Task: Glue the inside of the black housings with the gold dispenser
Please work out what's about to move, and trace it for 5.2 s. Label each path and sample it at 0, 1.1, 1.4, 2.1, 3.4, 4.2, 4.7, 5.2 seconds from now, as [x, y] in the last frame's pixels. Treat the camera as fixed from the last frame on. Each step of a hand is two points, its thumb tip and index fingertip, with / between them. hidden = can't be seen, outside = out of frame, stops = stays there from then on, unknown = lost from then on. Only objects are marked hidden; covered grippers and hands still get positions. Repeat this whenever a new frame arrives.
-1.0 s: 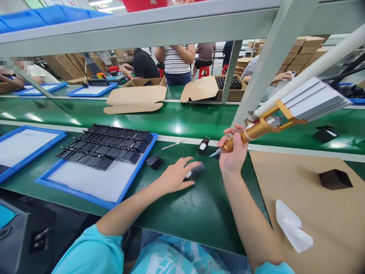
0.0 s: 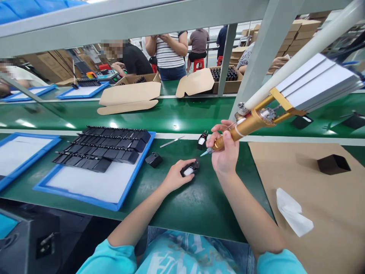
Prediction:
gold glue dispenser: [254, 122] [250, 130] [249, 130] [248, 134] [251, 127] [251, 127] [251, 126] [256, 122]
black housing: [189, 169] [183, 165] [183, 164] [191, 167] [188, 165] [184, 168] [187, 170] [157, 161]
left hand: [192, 175]/[195, 160] [191, 169]/[186, 161] [190, 169]/[186, 161] [198, 173]/[195, 161] [188, 169]/[196, 163] [191, 169]/[192, 168] [190, 176]/[193, 165] [162, 164]/[160, 152]
right hand: [226, 131]/[223, 124] [224, 143]/[218, 137] [224, 143]/[216, 133] [224, 149]/[215, 139] [230, 137]/[227, 124] [230, 137]/[225, 124] [230, 137]/[225, 124] [237, 132]/[233, 122]

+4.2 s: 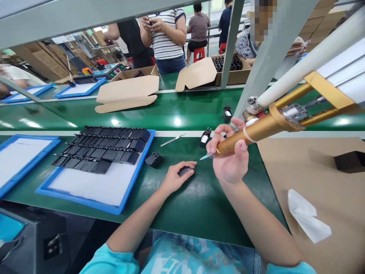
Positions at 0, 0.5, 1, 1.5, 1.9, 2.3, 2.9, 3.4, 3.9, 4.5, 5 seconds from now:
gold glue dispenser: [267, 126] [268, 125] [272, 120] [271, 117] [269, 117] [265, 123] [267, 126] [268, 127] [268, 127] [266, 130] [268, 127]
black housing: [185, 170] [190, 172] [157, 163] [153, 163] stops
black housing: [227, 114] [227, 114] [227, 114] [200, 113] [195, 129] [188, 176] [192, 166] [186, 167] [187, 166] [198, 165] [190, 165]
left hand: [193, 170]/[194, 168] [193, 176]/[195, 165] [163, 164]/[160, 152] [205, 119]/[194, 104] [198, 139]/[188, 115] [190, 183]/[197, 161] [198, 171]/[195, 161] [193, 170]/[190, 160] [195, 170]/[190, 160] [206, 171]/[201, 158] [197, 170]/[192, 163]
right hand: [241, 139]/[233, 122] [240, 139]/[232, 123] [247, 132]/[242, 119] [243, 132]/[241, 119] [243, 132]/[241, 118] [239, 134]/[237, 120] [234, 140]/[229, 126] [235, 143]/[229, 132] [238, 145]/[231, 129] [234, 147]/[225, 140] [241, 145]/[232, 124]

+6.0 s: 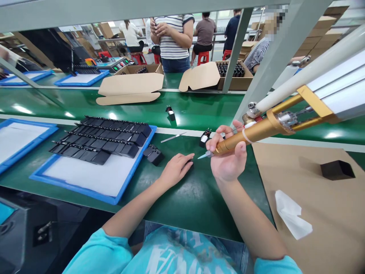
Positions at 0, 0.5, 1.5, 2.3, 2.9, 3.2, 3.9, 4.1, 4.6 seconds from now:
black housing: [188, 162] [179, 161] [162, 160] stops
black housing: [171, 114] [171, 114] hidden [191, 160] [196, 170] [193, 165] [181, 157] [182, 157] [194, 163]
left hand: [191, 163]/[195, 156] [194, 167]/[195, 162] [157, 110]/[143, 102] [193, 171]/[196, 154] [194, 173]/[199, 156] [197, 168]/[196, 158] [195, 166]/[193, 154] [194, 166]/[193, 154] [204, 170]/[202, 157]
right hand: [242, 140]/[234, 125] [240, 140]/[232, 125] [241, 139]/[233, 123] [244, 135]/[239, 122] [240, 134]/[236, 124] [237, 136]/[234, 125] [236, 140]/[230, 133] [236, 141]/[232, 129] [234, 145]/[227, 132]

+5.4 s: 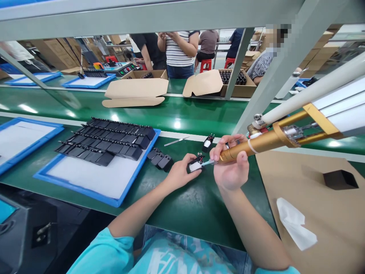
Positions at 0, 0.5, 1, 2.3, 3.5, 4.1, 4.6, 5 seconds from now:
gold glue dispenser: [270, 139] [269, 140] [269, 138] [274, 127] [269, 132] [267, 137] stops
black housing: [195, 165] [196, 163] [197, 164] hidden [190, 150] stops
black housing: [208, 143] [208, 143] [208, 143] [208, 143] [190, 169] [194, 166] [195, 165] [204, 167]
left hand: [200, 172]/[197, 160] [202, 167]/[204, 161] [197, 169]/[203, 160] [203, 146]/[200, 130] [194, 174]/[192, 165] [199, 170]/[195, 160] [197, 170]/[196, 160] [209, 173]/[206, 161]
right hand: [241, 150]/[236, 137] [240, 149]/[237, 136] [241, 148]/[237, 136] [253, 135]/[255, 127] [244, 141]/[243, 131] [240, 147]/[236, 142] [242, 149]/[237, 137] [240, 151]/[235, 138]

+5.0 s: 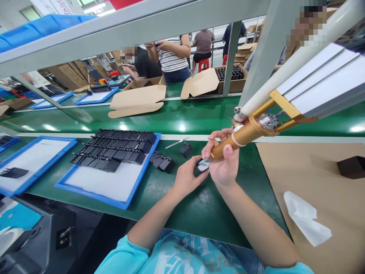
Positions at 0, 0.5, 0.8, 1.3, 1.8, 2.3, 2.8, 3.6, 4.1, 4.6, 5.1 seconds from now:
gold glue dispenser: [251, 130] [252, 130] [252, 129] [253, 128] [254, 126] [253, 127] [257, 122] [276, 117] [269, 117] [265, 119] [258, 121]
black housing: [202, 165] [201, 163] [195, 164] [195, 165] [197, 164] [196, 171] [195, 155] [197, 151] stops
black housing: hidden hidden hidden hidden hidden hidden hidden [210, 152] [208, 163] [200, 171] [200, 170]
left hand: [208, 171]/[204, 159] [206, 169]/[201, 157] [200, 171]/[198, 161] [200, 165]/[203, 160] [199, 169]/[204, 160] [203, 173]/[203, 163] [199, 158]/[199, 147] [213, 158]/[211, 143] [207, 177]/[215, 171] [210, 183]/[210, 156] [208, 176]/[211, 163]
right hand: [226, 145]/[223, 134] [227, 144]/[224, 133] [235, 143]/[227, 132] [237, 141]/[230, 131] [236, 140]/[231, 127] [232, 140]/[229, 127] [242, 135]/[236, 126] [282, 123]/[259, 116] [271, 126]/[252, 120] [266, 127]/[246, 120] [261, 130]/[236, 122]

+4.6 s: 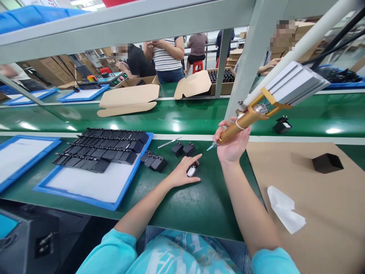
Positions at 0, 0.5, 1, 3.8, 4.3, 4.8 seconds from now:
black housing: [152, 161] [152, 161] [152, 161] [28, 183] [20, 185] [35, 171]
black housing: [159, 164] [159, 164] [159, 164] [38, 184] [32, 185] [45, 173]
black housing: [192, 170] [192, 169] [194, 169] [196, 161] stops
black housing: [147, 158] [147, 158] [147, 158] [14, 182] [6, 184] [25, 170]
left hand: [201, 180]/[202, 155] [199, 174]/[202, 162] [200, 174]/[201, 162] [85, 177]/[60, 163] [80, 176]/[63, 177] unknown
right hand: [250, 126]/[233, 120] [245, 129]/[224, 121] [246, 128]/[225, 122] unknown

